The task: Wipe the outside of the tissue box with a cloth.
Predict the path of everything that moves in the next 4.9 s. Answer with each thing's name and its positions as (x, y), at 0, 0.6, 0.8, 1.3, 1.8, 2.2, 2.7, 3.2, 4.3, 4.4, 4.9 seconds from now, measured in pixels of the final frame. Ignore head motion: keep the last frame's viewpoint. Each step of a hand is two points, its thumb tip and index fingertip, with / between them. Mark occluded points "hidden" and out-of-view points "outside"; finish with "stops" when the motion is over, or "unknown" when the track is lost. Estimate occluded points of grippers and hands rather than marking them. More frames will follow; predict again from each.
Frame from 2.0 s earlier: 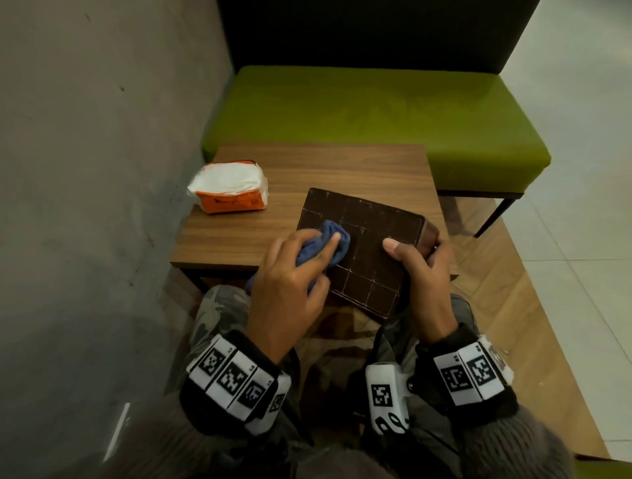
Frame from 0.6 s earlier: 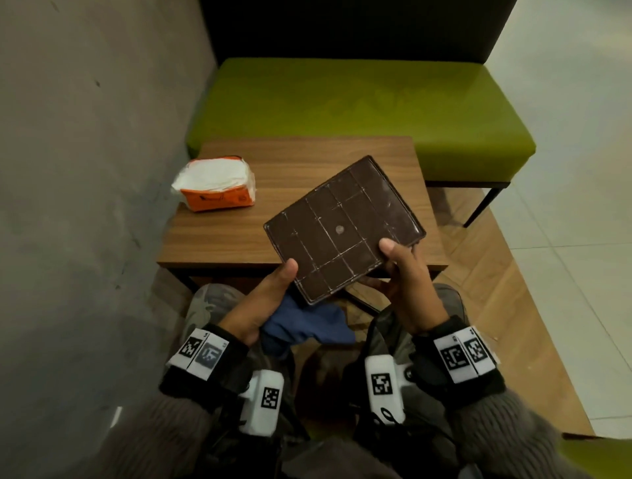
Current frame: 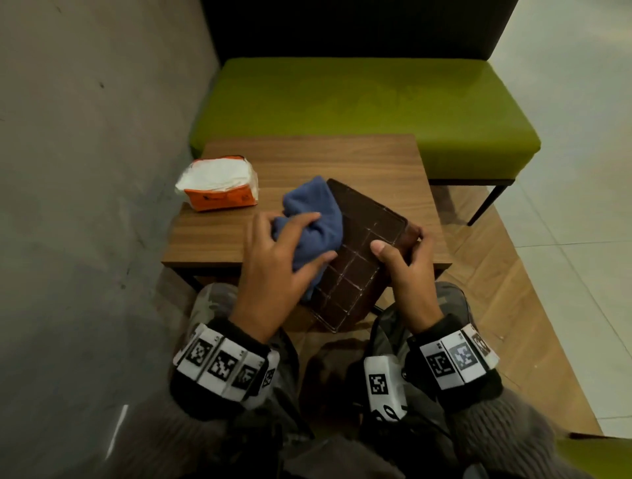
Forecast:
brown tissue box: (357, 259) (367, 244) (364, 243) (362, 241) (364, 232) (366, 241) (365, 235) (339, 260) (359, 203) (360, 204) (354, 224)
brown tissue box lid: (346, 253) (350, 237) (346, 238) (347, 236) (349, 229) (347, 234) (354, 233) (307, 237) (345, 207) (346, 205) (340, 226)
blue cloth: (312, 225) (321, 275) (327, 282) (314, 271) (339, 283) (332, 271) (351, 303) (356, 244) (318, 258) (337, 250) (342, 279)
left hand: (333, 252)/(316, 217) (328, 293)/(327, 257) (337, 302)/(335, 267) (322, 281)/(318, 245) (341, 303)/(344, 266) (339, 280)/(338, 237) (347, 321)/(349, 264) (358, 270)/(366, 226) (315, 247)/(299, 234) (347, 262)/(332, 223) (349, 291)/(347, 244)
right hand: (375, 247)/(401, 220) (380, 244)/(414, 215) (380, 240)/(415, 211) (374, 245)/(412, 216) (385, 235)/(417, 212) (377, 241)/(406, 215) (391, 237)/(417, 211) (342, 272)/(381, 218) (363, 237)/(415, 222) (364, 232)/(411, 223) (364, 251)/(397, 243)

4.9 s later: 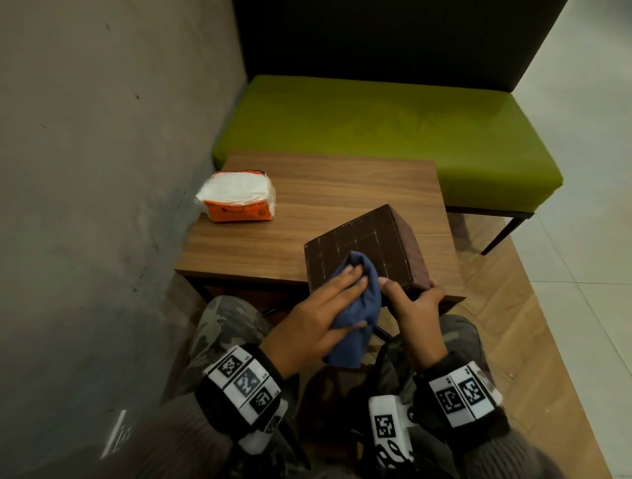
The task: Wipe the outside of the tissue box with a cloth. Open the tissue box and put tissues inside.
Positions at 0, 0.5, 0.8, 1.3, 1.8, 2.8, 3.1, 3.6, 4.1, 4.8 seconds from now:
brown tissue box: (371, 253) (370, 274) (372, 252) (389, 235) stops
brown tissue box lid: (355, 251) (358, 274) (371, 239) (390, 222) (392, 227) stops
blue cloth: (354, 308) (327, 261) (289, 257) (287, 245) (312, 281) (331, 295) (322, 289) (319, 281) (279, 259) (253, 230)
left hand: (361, 321)/(362, 272) (329, 250)/(326, 229) (281, 247)/(276, 256) (274, 239)/(269, 237) (314, 285)/(310, 257) (309, 282)/(289, 251) (292, 270)/(290, 237) (276, 284)/(289, 243) (251, 231)/(260, 238) (239, 230)/(215, 215)
right hand: (379, 279)/(412, 273) (379, 292)/(406, 277) (394, 253)/(402, 263) (411, 236)/(422, 254) (321, 274)/(319, 246) (359, 264)/(360, 241) (367, 263)/(359, 243) (359, 263)/(362, 236) (325, 235)/(313, 249) (291, 239)/(295, 213)

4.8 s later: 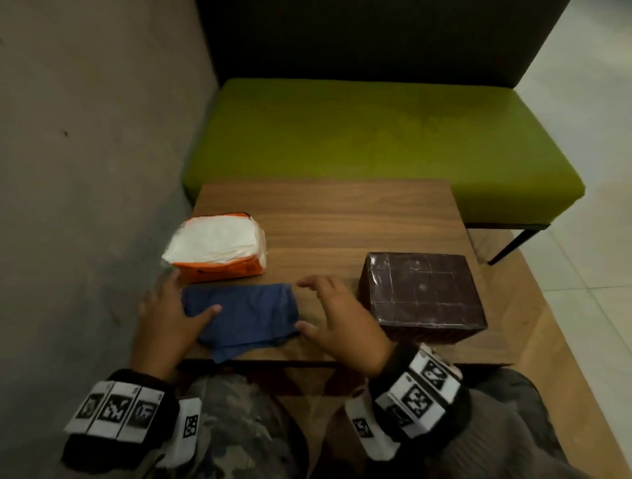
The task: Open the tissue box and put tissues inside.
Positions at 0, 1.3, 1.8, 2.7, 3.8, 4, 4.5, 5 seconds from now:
brown tissue box: (421, 298) (388, 314) (373, 314) (380, 318) (385, 299) stops
brown tissue box lid: (424, 289) (391, 306) (379, 306) (385, 302) (356, 230) (361, 232) stops
blue cloth: (242, 316) (259, 320) stops
left hand: (223, 305)/(189, 278) (380, 353)/(375, 268) (356, 352)/(359, 270) (359, 351)/(358, 255) (322, 208)/(329, 202) (325, 218)/(327, 207) (230, 260)/(230, 243) (232, 265)/(237, 237)
right hand: (295, 323)/(297, 282) (417, 350)/(384, 260) (414, 355)/(391, 262) (420, 338)/(392, 264) (401, 332)/(392, 327) (397, 326)/(391, 317) (385, 338)/(385, 329) (388, 336)/(387, 336)

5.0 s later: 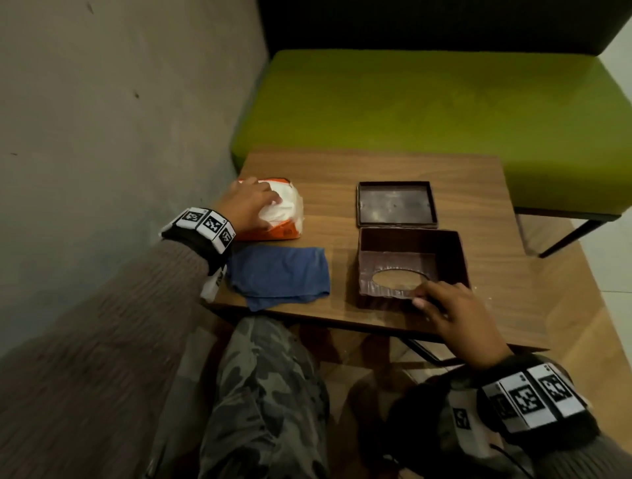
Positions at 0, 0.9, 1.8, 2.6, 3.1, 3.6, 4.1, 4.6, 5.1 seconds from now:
stack of white tissues: (276, 202) (275, 197) (241, 144) (411, 331) (424, 304) (421, 300) (423, 252) (420, 268) (414, 262)
left hand: (271, 225)/(277, 200) (271, 217)/(275, 193) (227, 137)/(222, 119) (404, 268)/(399, 260) (367, 258)/(396, 269) (371, 289)/(370, 266) (372, 236)/(370, 216) (386, 260)/(383, 237) (396, 270)/(377, 283)
right hand: (414, 303)/(413, 302) (414, 303)/(412, 301) (412, 299)/(409, 292) (406, 278)/(386, 275) (425, 291)/(419, 262) (475, 259)/(440, 248) (468, 244)/(471, 227) (456, 267)/(455, 228) (408, 274)/(415, 277)

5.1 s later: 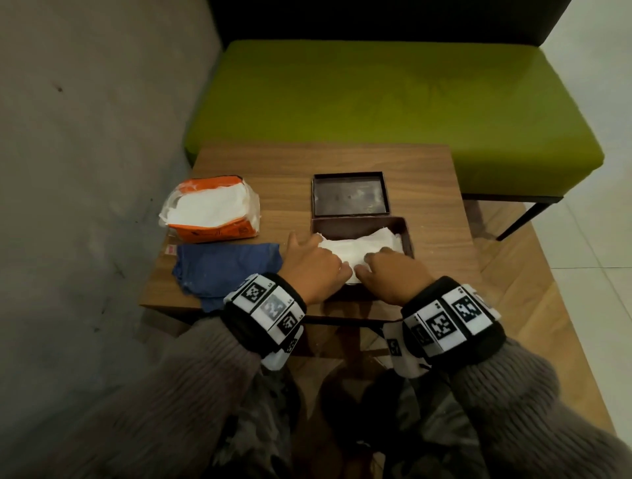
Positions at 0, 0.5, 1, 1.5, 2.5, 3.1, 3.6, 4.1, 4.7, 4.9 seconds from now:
stack of white tissues: hidden hidden (225, 207) (227, 206) (229, 207) (210, 180) (234, 220) (297, 281) (319, 275) (323, 271)
left hand: (346, 261)/(330, 275) (231, 201)/(233, 194) (221, 230)/(224, 208) (220, 225)/(225, 207) (215, 203)/(229, 194) (187, 162)/(194, 150) (212, 214)/(221, 200) (305, 290)/(286, 248) (304, 262)/(305, 242) (299, 260)/(305, 242)
right hand: (358, 264)/(367, 267) (324, 283)/(330, 265) (322, 286)/(324, 290) (320, 283)/(324, 290) (213, 270)/(223, 228) (208, 261)/(228, 226) (287, 169)/(263, 188) (308, 248)/(306, 245) (329, 248)/(324, 241) (341, 257)/(336, 241)

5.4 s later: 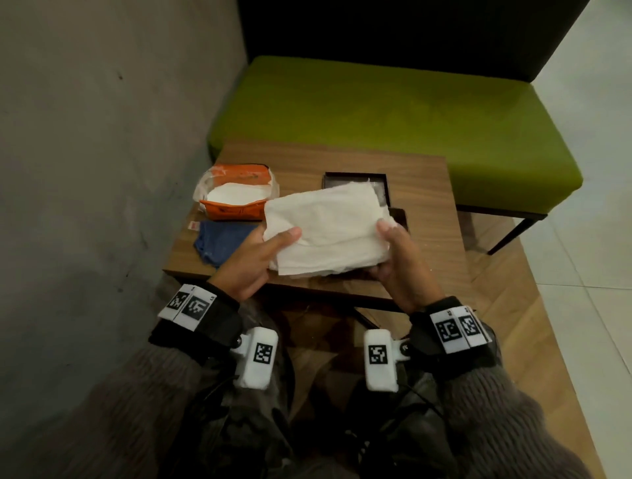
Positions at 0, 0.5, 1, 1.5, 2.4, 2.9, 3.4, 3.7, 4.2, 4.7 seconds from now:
orange tissue pack: (236, 193) (236, 193) (236, 193) (236, 193) (236, 193) (236, 193) (236, 193) (246, 175) (242, 172) (242, 172)
stack of white tissues: (327, 230) (348, 242) (358, 230) (365, 229) (366, 236) stops
stack of white tissues: hidden hidden hidden hidden (255, 201) (256, 198) (255, 195) (252, 174) (240, 153) (287, 230)
left hand: (297, 231)/(301, 216) (312, 230)/(316, 215) (339, 222)/(335, 204) (345, 237)/(348, 227) (238, 223)/(245, 201) (240, 205)/(247, 196) (240, 193)/(246, 191) (244, 165)/(250, 158) (232, 144)/(234, 150) (285, 213)/(293, 208)
right hand: (368, 221)/(363, 215) (370, 229)/(373, 217) (388, 230)/(392, 205) (347, 239)/(348, 225) (319, 263)/(327, 248) (319, 262)/(326, 249) (319, 262)/(326, 248) (320, 263)/(326, 247) (320, 263)/(327, 247) (311, 201)/(313, 203)

